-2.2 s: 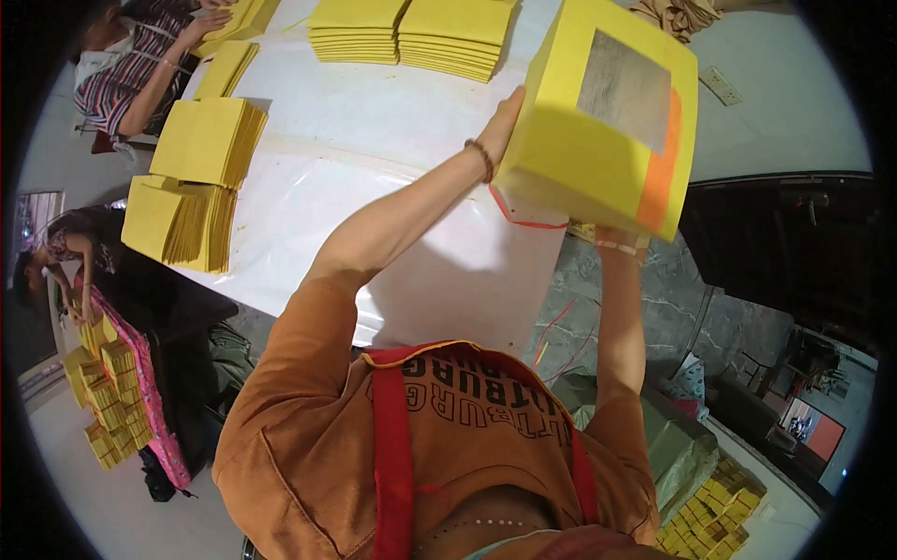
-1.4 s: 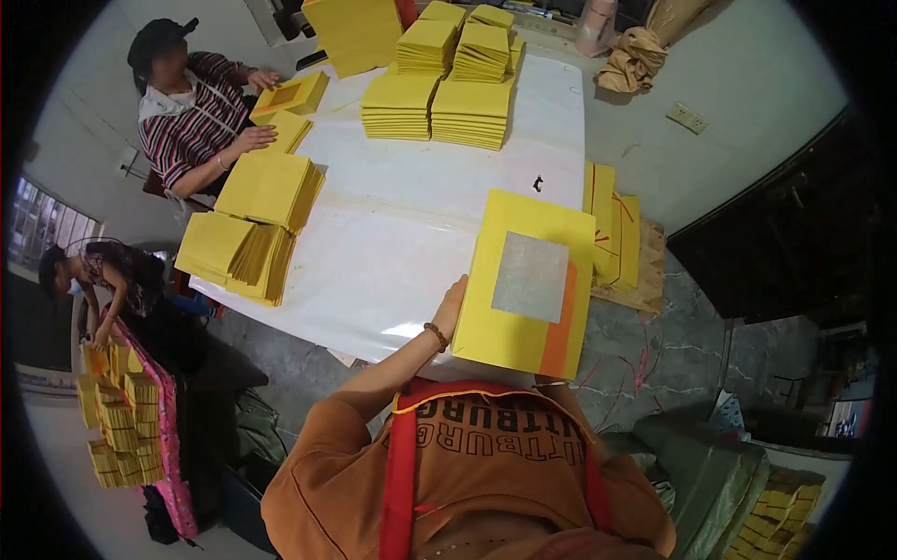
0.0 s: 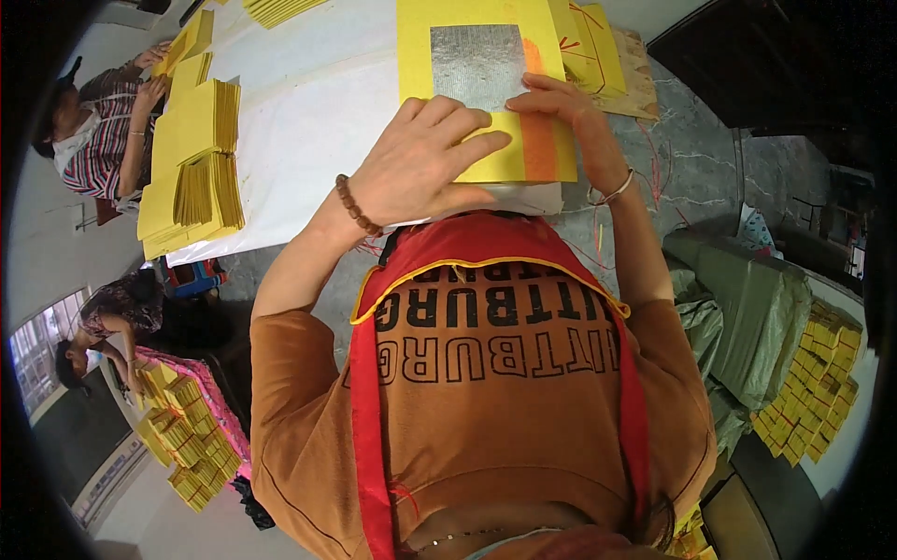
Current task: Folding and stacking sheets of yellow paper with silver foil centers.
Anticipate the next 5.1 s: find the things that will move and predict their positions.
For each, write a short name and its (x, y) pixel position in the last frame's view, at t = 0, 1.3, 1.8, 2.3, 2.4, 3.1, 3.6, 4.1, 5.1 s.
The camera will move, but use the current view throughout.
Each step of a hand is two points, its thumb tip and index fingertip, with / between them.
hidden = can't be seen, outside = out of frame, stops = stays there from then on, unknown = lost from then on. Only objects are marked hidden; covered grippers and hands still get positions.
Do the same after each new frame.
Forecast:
sheaf of yellow foil paper: (479, 73) (489, 78) (489, 80) (492, 77) (492, 77) (486, 76) (478, 78) (478, 66) (479, 45)
left hand: (490, 183)/(500, 137) (482, 145)/(478, 140) (486, 151)/(477, 145) (491, 182)/(525, 150) (490, 186)/(521, 148) (476, 160)/(481, 134) (411, 122)/(440, 101) (412, 100)/(411, 98) (503, 131)/(518, 65)
right hand: (573, 114)/(521, 105) (531, 161)/(525, 122) (531, 165)/(523, 123) (549, 129)/(526, 107) (548, 128)/(527, 109) (545, 127)/(534, 94) (554, 110)/(536, 86) (553, 134)/(542, 113) (546, 97)/(551, 70)

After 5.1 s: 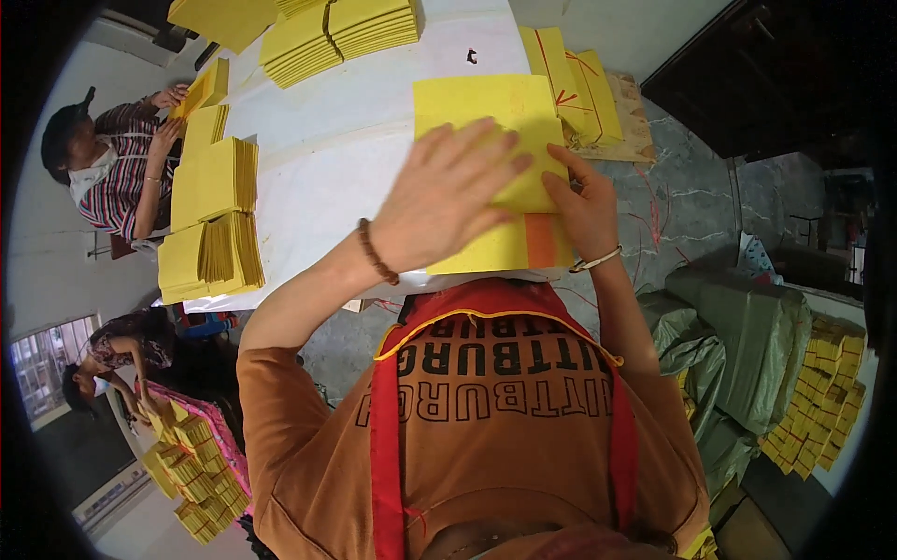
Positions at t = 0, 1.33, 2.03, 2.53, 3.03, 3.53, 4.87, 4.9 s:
sheaf of yellow foil paper: (489, 146) (438, 82) (317, 99) (315, 100) stops
left hand: (509, 220)/(523, 159) (407, 119)/(422, 74) (330, 113)/(331, 95) (333, 109)/(334, 93) (499, 269)/(520, 226) (504, 242)/(500, 235) (477, 239)/(491, 218) (473, 254)/(493, 220)
right hand: (547, 178)/(552, 150) (606, 167)/(595, 130) (576, 197)/(571, 175) (567, 191)/(564, 167) (540, 181)/(539, 166) (553, 178)/(536, 174) (548, 199)/(538, 185) (547, 202)/(539, 186)

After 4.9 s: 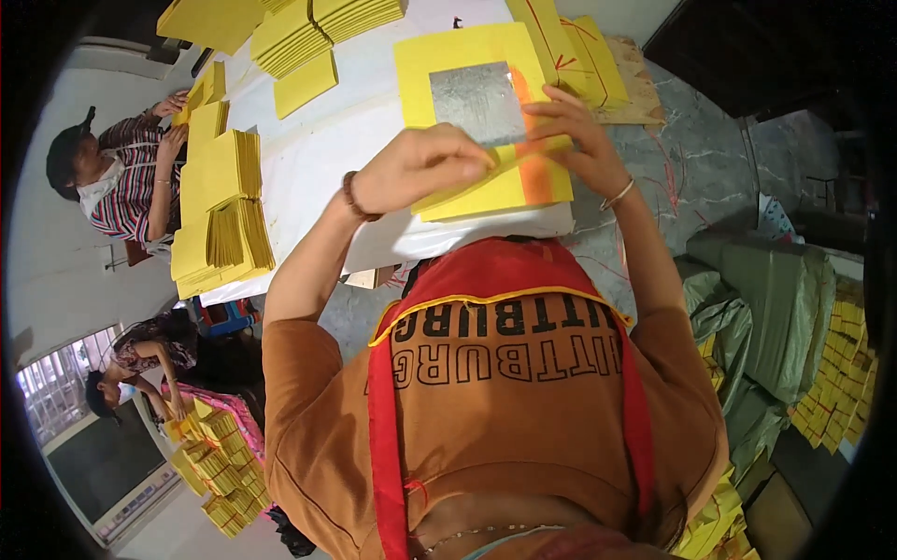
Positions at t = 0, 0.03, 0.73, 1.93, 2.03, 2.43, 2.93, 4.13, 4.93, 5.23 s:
sheaf of yellow foil paper: (476, 102) (478, 103) (473, 99) (470, 95) (469, 95) (464, 95) (372, 33) (316, 83) (302, 82) (302, 82)
left hand: (468, 183)/(482, 164) (464, 197)/(484, 164) (420, 126)/(422, 123) (486, 189)/(494, 122) (485, 192)/(494, 123) (478, 174)/(482, 118) (346, 61)/(358, 26) (319, 95)/(326, 75) (495, 195)/(499, 185) (490, 182)/(490, 181)
right hand: (544, 144)/(531, 132) (544, 147)/(533, 132) (530, 127)/(532, 92) (535, 117)/(537, 112) (535, 120)/(539, 105) (514, 202)/(501, 149) (532, 149)/(539, 81) (530, 167)/(519, 127) (543, 113)/(513, 108) (544, 111)/(511, 107)

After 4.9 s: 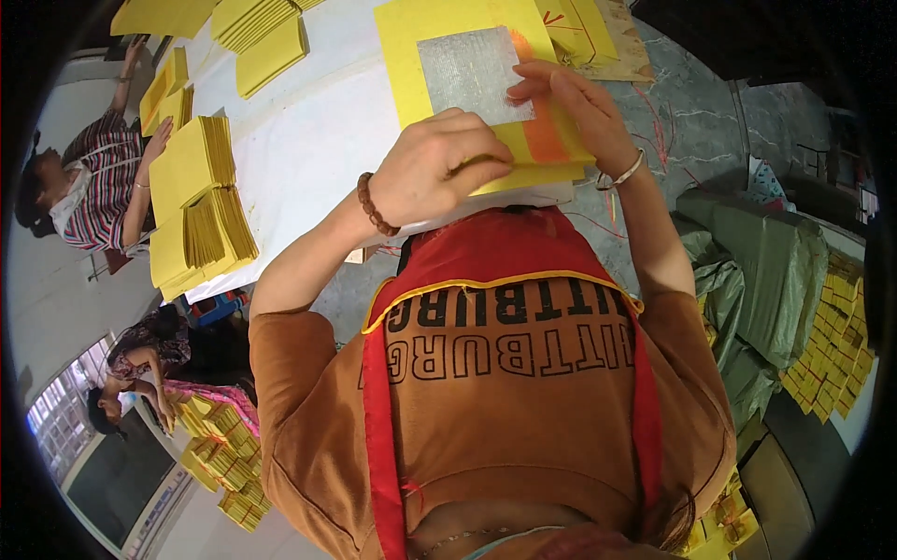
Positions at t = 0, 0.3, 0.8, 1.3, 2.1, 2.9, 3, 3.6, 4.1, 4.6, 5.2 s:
sheaf of yellow foil paper: (476, 81) (476, 82) (476, 81) (478, 76) (478, 87) (468, 72) (468, 71) (468, 61) (467, 65) (457, 64) (343, 134)
left hand: (499, 171)/(503, 160) (493, 157)/(491, 154) (485, 150)/(495, 140) (500, 192)/(511, 156) (424, 148)/(438, 115) (417, 92)/(423, 93) (418, 93)/(422, 93) (508, 190)/(521, 103) (506, 187)/(507, 112) (497, 125)/(514, 74) (349, 149)/(350, 120)
right hand: (551, 80)/(515, 73) (553, 78)/(513, 72) (547, 134)/(528, 102) (556, 135)/(528, 113) (549, 121)/(538, 101) (537, 93)/(536, 66) (537, 92)/(534, 68) (535, 90)/(535, 67) (528, 173)/(521, 129) (590, 127)/(571, 76) (549, 141)/(539, 105)

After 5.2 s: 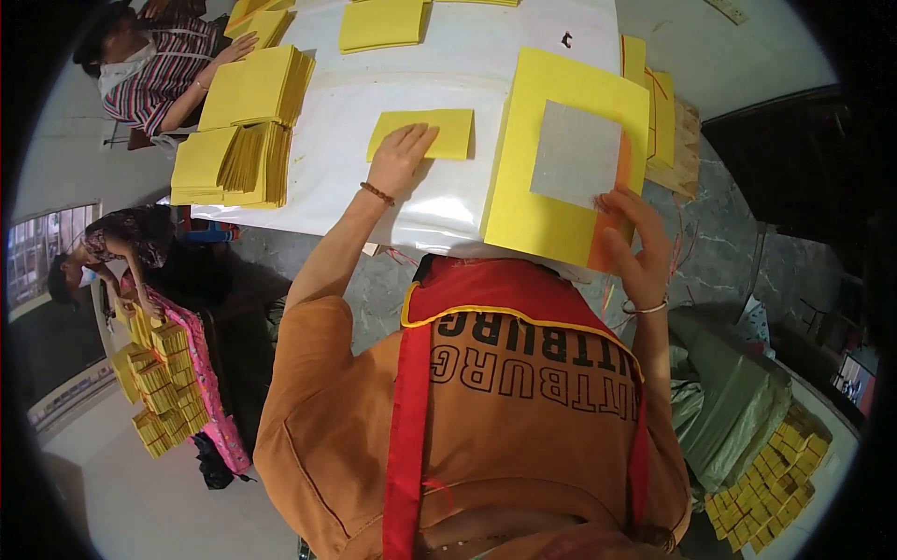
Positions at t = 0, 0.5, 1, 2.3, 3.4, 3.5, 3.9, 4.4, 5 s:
sheaf of yellow foil paper: hidden hidden (576, 156) (577, 148) (572, 140) (572, 140) (574, 137) (570, 142) (602, 119)
left hand: (419, 150)/(434, 125) (435, 156)/(440, 140) (552, 252)/(564, 227) (508, 196)/(545, 169) (524, 138)/(518, 138) (528, 139)/(520, 128) (559, 196)/(586, 149) (552, 244)/(588, 187) (548, 147)/(585, 109)
right hand: (606, 233)/(612, 200) (610, 221)/(613, 197) (623, 205)/(612, 187) (612, 219)/(612, 204) (617, 175)/(624, 154) (617, 173)/(625, 152) (617, 170)/(625, 153) (580, 234)/(601, 191) (669, 210)/(681, 173)

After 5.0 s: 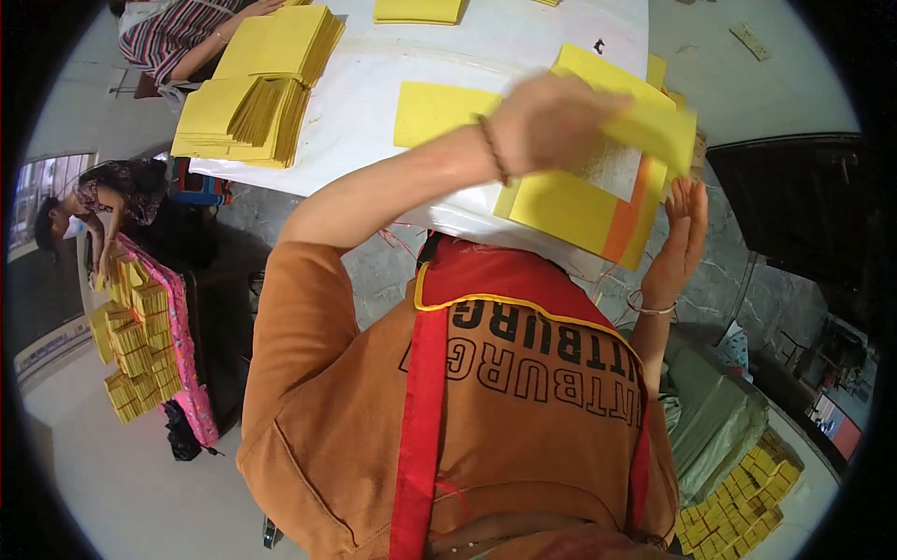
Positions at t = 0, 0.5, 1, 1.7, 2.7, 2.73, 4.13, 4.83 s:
sheaf of yellow foil paper: (638, 119) (447, 117) (450, 122) (444, 113) stops
sheaf of yellow foil paper: hidden hidden hidden (608, 149) (606, 147) (606, 146) (595, 176) (599, 139)
left hand: (581, 138)/(621, 108) (440, 141)/(462, 115) (445, 159)/(459, 119) (592, 235)/(597, 224) (588, 210)/(583, 211) (589, 210)/(584, 211) (530, 177)/(564, 166) (551, 143)/(548, 126)
right hand: (686, 216)/(699, 183) (661, 216)/(658, 191) (641, 216)/(645, 200) (636, 213)/(631, 202) (665, 213)/(638, 193) (666, 213)/(637, 193) (629, 232)/(633, 213) (636, 183)/(647, 161)

